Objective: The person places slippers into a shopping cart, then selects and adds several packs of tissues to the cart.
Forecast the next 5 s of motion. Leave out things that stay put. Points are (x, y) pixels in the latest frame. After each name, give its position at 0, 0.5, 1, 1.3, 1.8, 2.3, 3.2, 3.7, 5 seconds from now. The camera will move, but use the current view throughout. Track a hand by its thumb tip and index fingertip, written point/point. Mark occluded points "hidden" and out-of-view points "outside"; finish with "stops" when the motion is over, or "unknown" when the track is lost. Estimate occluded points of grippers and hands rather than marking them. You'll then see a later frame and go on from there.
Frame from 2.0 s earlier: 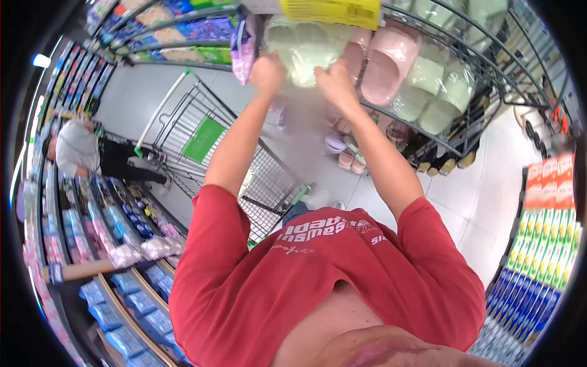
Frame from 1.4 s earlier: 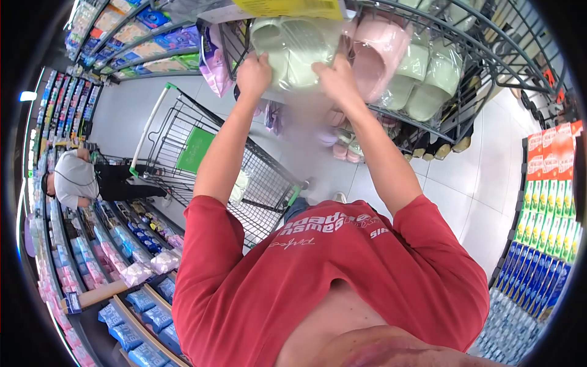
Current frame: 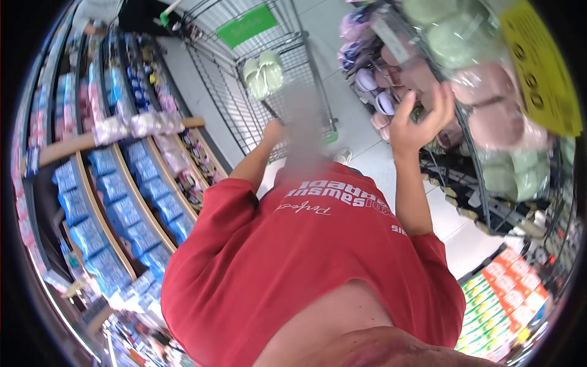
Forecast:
shopping cart with green trim: (261, 78) (255, 53) (255, 53) (255, 53) (255, 53) (255, 53) (255, 53) (255, 53) (263, 53)
pale green slippers in plastic wrap: (263, 75) (263, 75) (267, 77) (270, 83) (261, 82) (343, 109) (448, 163) stops
left hand: (287, 130)/(282, 126) (268, 117)/(264, 117) (256, 86)/(245, 91) (261, 90)/(259, 97) (247, 91)/(252, 93) (315, 137)/(322, 123) (435, 160)/(435, 135) (412, 155)/(413, 141) (285, 143)/(284, 153)
right hand: (416, 92)/(438, 84) (290, 105)/(292, 99) (268, 76)/(278, 68) (275, 78)/(281, 76) (270, 81)/(282, 76) (354, 145)/(370, 131) (442, 188)/(436, 190) (413, 187)/(409, 189) (478, 63)/(489, 69)

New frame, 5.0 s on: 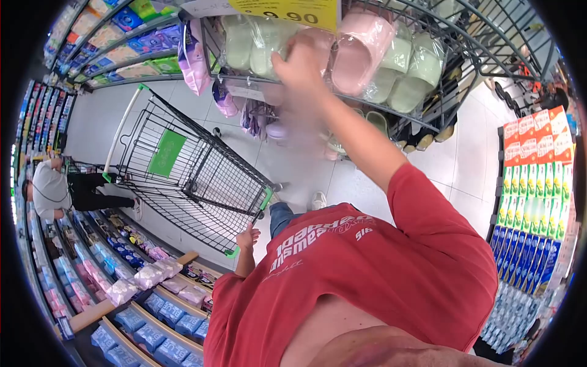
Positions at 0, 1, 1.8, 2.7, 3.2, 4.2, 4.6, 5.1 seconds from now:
shopping cart with green trim: (193, 170) (196, 173) (195, 172) (190, 171) (192, 171) (192, 170) (193, 173) (192, 182)
left hand: (251, 222)/(257, 231) (249, 219)/(259, 228) (249, 219)/(259, 227) (250, 220)/(261, 227) (249, 219)/(261, 226) (249, 219)/(261, 226) (244, 227)/(257, 233) (239, 232)/(250, 234)
right hand: (278, 50)/(292, 44) (399, 74)/(418, 66) (376, 72)/(380, 63) (263, 74)/(270, 63) (265, 79)/(271, 62) (293, 143)/(290, 136) (353, 203)/(357, 202) (330, 182)/(332, 183)

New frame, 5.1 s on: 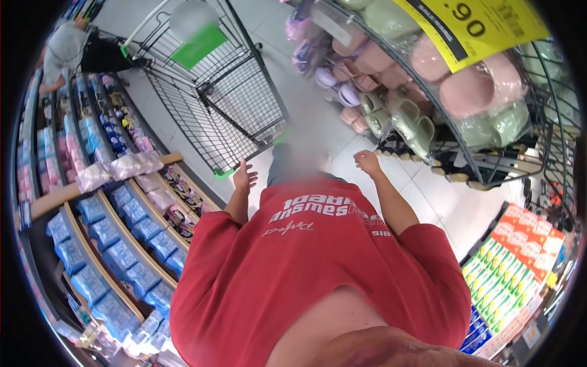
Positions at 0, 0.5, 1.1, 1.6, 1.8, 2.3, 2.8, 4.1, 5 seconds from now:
shopping cart with green trim: (216, 87) (214, 83) (211, 50) (201, 33) (197, 27) (192, 13) outside outside outside
left hand: (241, 159)/(250, 165) (234, 150)/(251, 161) (222, 125)/(215, 129) (206, 103)/(201, 109) (198, 92)/(193, 97) (199, 64)/(195, 58) (199, 44)/(194, 28) outside outside
right hand: (354, 156)/(355, 158) (359, 169)/(362, 170) (358, 156)/(359, 156) (324, 109)/(332, 116) (292, 79)/(299, 81) (255, 50)/(261, 49) (248, 18)/(254, 19) outside outside

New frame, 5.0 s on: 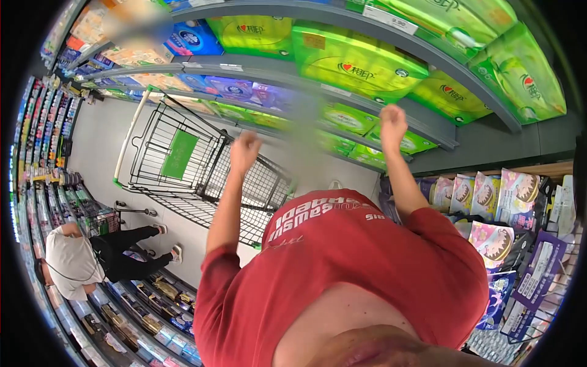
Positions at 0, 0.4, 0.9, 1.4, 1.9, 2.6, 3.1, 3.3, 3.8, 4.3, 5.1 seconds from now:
large bright green 10-roll tissue pack: (358, 64) (351, 65) (346, 64) (338, 88) (259, 112) (252, 184) (230, 173) (222, 171) stops
left hand: (261, 140)/(254, 136) (307, 59)/(300, 41) (301, 64)/(300, 54) (278, 69)/(279, 60) (178, 169)/(173, 145) (204, 208)/(215, 205) (190, 194)/(198, 196) (220, 198)/(213, 202) (268, 225)/(264, 224) (272, 211)/(270, 215) outside
right hand: (383, 110)/(387, 107) (400, 83)/(409, 73) (391, 94)/(401, 80) (399, 109)/(406, 98) (315, 118)/(319, 98) (229, 158)/(239, 153) (210, 154)/(219, 147) (234, 177)/(238, 168) (274, 190)/(274, 183) (309, 190)/(308, 181) (486, 47)/(511, 46)

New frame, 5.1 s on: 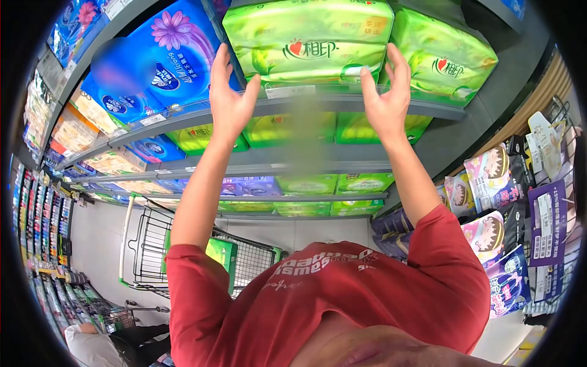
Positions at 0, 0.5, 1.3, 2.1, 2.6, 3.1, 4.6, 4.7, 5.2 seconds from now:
light green 6-pack of tissues: (308, 44) (309, 43) hidden (247, 279) (237, 280) stops
light green 6-pack of tissues: (440, 61) (440, 61) (440, 61) (440, 61) (440, 61) (440, 61) (439, 56) (438, 52) (373, 76)
left hand: (254, 75)/(229, 47) (261, 71)/(263, 55) unknown
right hand: (369, 69)/(393, 48) (349, 60)/(367, 43) unknown

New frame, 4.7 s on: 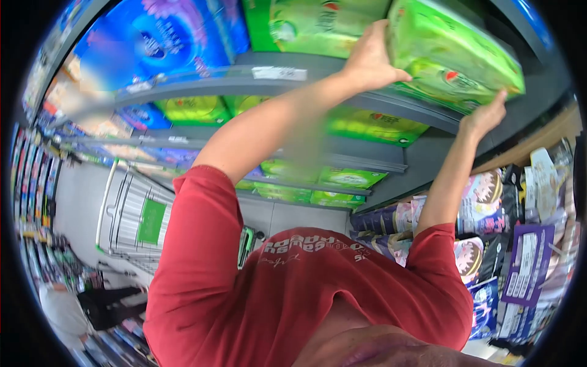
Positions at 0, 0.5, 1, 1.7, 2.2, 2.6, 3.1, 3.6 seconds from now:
light green 6-pack of tissues: (451, 60) (361, 73) (178, 174) (215, 258) (219, 260) (180, 245) (170, 249) (170, 249)
left hand: (409, 76)/(386, 25) (340, 63)/outside (111, 214)/(99, 188) (198, 275)/(202, 274) (199, 272)/(206, 272) (157, 252)/(153, 251) (209, 273)/(212, 271) (185, 218)/(183, 213)
right hand: (503, 93)/(493, 82) (487, 97)/(477, 58) (215, 132)/(212, 113) (211, 244)/(220, 239) (212, 244)/(220, 242) (184, 249)/(191, 247) (222, 261)/(227, 257) (246, 205)/(245, 196)

